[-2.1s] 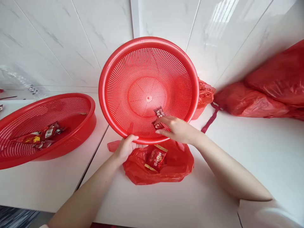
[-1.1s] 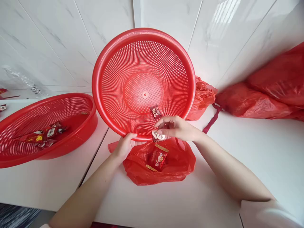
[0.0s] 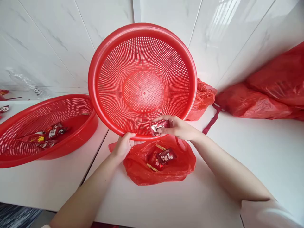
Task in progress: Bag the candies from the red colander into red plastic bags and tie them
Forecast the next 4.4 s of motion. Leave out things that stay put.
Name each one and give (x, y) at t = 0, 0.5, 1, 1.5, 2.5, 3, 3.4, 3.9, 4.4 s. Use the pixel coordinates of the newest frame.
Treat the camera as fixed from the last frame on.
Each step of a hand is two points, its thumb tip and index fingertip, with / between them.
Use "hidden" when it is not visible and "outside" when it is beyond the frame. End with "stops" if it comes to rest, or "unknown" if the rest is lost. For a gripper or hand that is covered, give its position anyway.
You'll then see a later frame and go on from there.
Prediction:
large red plastic colander: (143, 83) (138, 81) (130, 76) (166, 70) hidden (32, 141) (36, 132) stops
red plastic colander: (49, 129) (49, 129) (49, 129) (31, 133) (114, 113) (141, 107) (144, 103) stops
red plastic bag with candies: (160, 163) (160, 163) (160, 163) (160, 163) (160, 163) (160, 163) (160, 163) (160, 161) (159, 141)
dark red and white candy packet: (158, 129) (154, 140) (158, 146) (158, 146) (158, 146) (158, 146) (158, 146) (158, 146) hidden
left hand: (136, 133)/(144, 127) (134, 132)/(141, 124) (132, 132)/(140, 128) (86, 132)/(88, 120) unknown
right hand: (159, 130)/(153, 122) (157, 132)/(150, 132) (163, 121)/(159, 117) (185, 101)/(193, 96) (112, 169)/(112, 152) (82, 144)/(82, 137) (104, 142)/(90, 127) (188, 142)/(179, 133) (202, 115)/(194, 119)

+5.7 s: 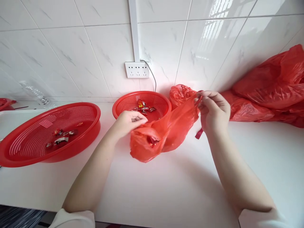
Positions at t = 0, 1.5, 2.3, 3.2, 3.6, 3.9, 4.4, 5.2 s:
red plastic bag with candies: (161, 135) (170, 132) (162, 141) (150, 145) (154, 144) (155, 137) (156, 144) (160, 145)
left hand: (148, 122)/(146, 123) (175, 138)/(171, 117) (157, 131)/(162, 118) (157, 122)/(148, 143) (159, 122)/(170, 134) (154, 116)/(162, 111) (163, 140)/(165, 128) (162, 134)/(160, 129)
right hand: (203, 97)/(197, 95) (173, 124)/(172, 121) (188, 107)/(186, 115) (170, 124)/(164, 119) (182, 109)/(181, 107) (176, 134)/(174, 133) (165, 136)/(157, 117) (166, 134)/(166, 132)

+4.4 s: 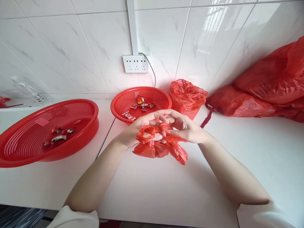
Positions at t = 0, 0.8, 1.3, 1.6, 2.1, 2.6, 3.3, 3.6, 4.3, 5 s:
red plastic bag with candies: (158, 143) (161, 143) (162, 138) (158, 137) (159, 140) (156, 143) (155, 138) (170, 133) (239, 132) (293, 130)
left hand: (164, 138)/(166, 126) (163, 132)/(161, 127) (158, 127)/(159, 121) (158, 125)/(159, 120) (159, 126)/(164, 123) (161, 125)/(162, 127) (159, 125)/(164, 112) (140, 119)/(149, 98) (148, 121)/(152, 122) (151, 125)/(152, 127)
right hand: (167, 133)/(157, 114) (167, 132)/(167, 130) (172, 123)/(168, 122) (169, 114)/(172, 122) (169, 131)/(175, 138) (172, 128)/(169, 128) (169, 130)/(175, 137) (188, 128)/(193, 136) unknown

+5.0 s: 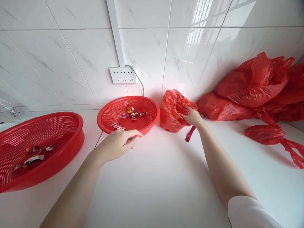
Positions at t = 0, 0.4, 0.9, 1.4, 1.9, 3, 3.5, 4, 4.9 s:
red plastic bag: hidden hidden hidden hidden hidden (190, 103) (180, 133) (163, 189) (139, 173)
crumpled red plastic bag: hidden hidden hidden hidden (193, 109) (223, 96) (218, 109) (193, 111) (208, 105)
bundle of red plastic bags: (176, 111) (178, 110) (179, 114) (181, 112) (185, 109) stops
left hand: (138, 139)/(141, 141) (138, 139)/(142, 141) (138, 141)/(143, 141) (145, 140)/(151, 134) (186, 115)/(180, 103) unknown
right hand: (180, 113)/(183, 109) (181, 112)/(186, 115) (189, 108)/(191, 109) unknown

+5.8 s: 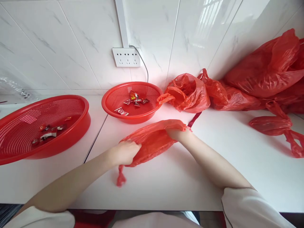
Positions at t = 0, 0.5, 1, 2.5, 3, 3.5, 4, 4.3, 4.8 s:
red plastic colander: (133, 102) (133, 102) (133, 102) (138, 97) (130, 97) (135, 95) (132, 94) (131, 94) (139, 98)
red plastic bag: (151, 141) (148, 135) (146, 141) (140, 148) stops
small red and gold candy: hidden hidden hidden hidden (151, 133) (147, 144) (147, 144) (147, 144) hidden
red candy with white label: hidden hidden hidden hidden hidden (144, 124) (146, 123) (145, 130) (151, 146)
dark brown wrapped candy: hidden hidden hidden hidden hidden hidden (136, 123) (136, 123) (142, 128)
left hand: (129, 156)/(136, 156) (135, 149)/(149, 135) (133, 141)/(137, 130) (132, 136)/(134, 136) (130, 132)/(137, 129) (132, 135)/(137, 132) (130, 133)/(137, 129) (130, 133)/(136, 129) (134, 136)/(138, 130)

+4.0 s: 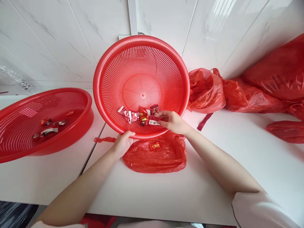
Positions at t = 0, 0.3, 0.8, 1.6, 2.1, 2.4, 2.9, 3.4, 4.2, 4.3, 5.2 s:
red plastic colander: (142, 88) (140, 88) (150, 93) (142, 89) (149, 89) (145, 86) (149, 88) (151, 82) (151, 85) (151, 85) (137, 81)
red candy with white label: (153, 122) (153, 130) (159, 149) (159, 149) (159, 149) (159, 149) (159, 149) (159, 149) (159, 149) (159, 149) hidden
dark brown wrapped candy: (143, 122) (143, 122) (149, 128) (152, 135) (152, 155) stops
small gold and brown candy: hidden hidden hidden hidden (160, 121) (159, 127) (145, 151) (145, 151) (145, 151) (145, 151) hidden
red and yellow snack packet: (144, 115) (144, 115) (144, 115) (144, 115) (144, 115) (144, 115) (144, 115) (147, 116) (158, 122) (158, 120) (152, 148)
right hand: (158, 122)/(155, 118) (158, 127)/(154, 125) (150, 133)/(145, 127) (155, 130)/(152, 131) (163, 123)/(156, 121) (159, 126)/(154, 126) (160, 120)/(154, 114) (155, 121)/(154, 121) (158, 112)/(156, 115) (160, 110)/(157, 115) (153, 127)/(150, 122)

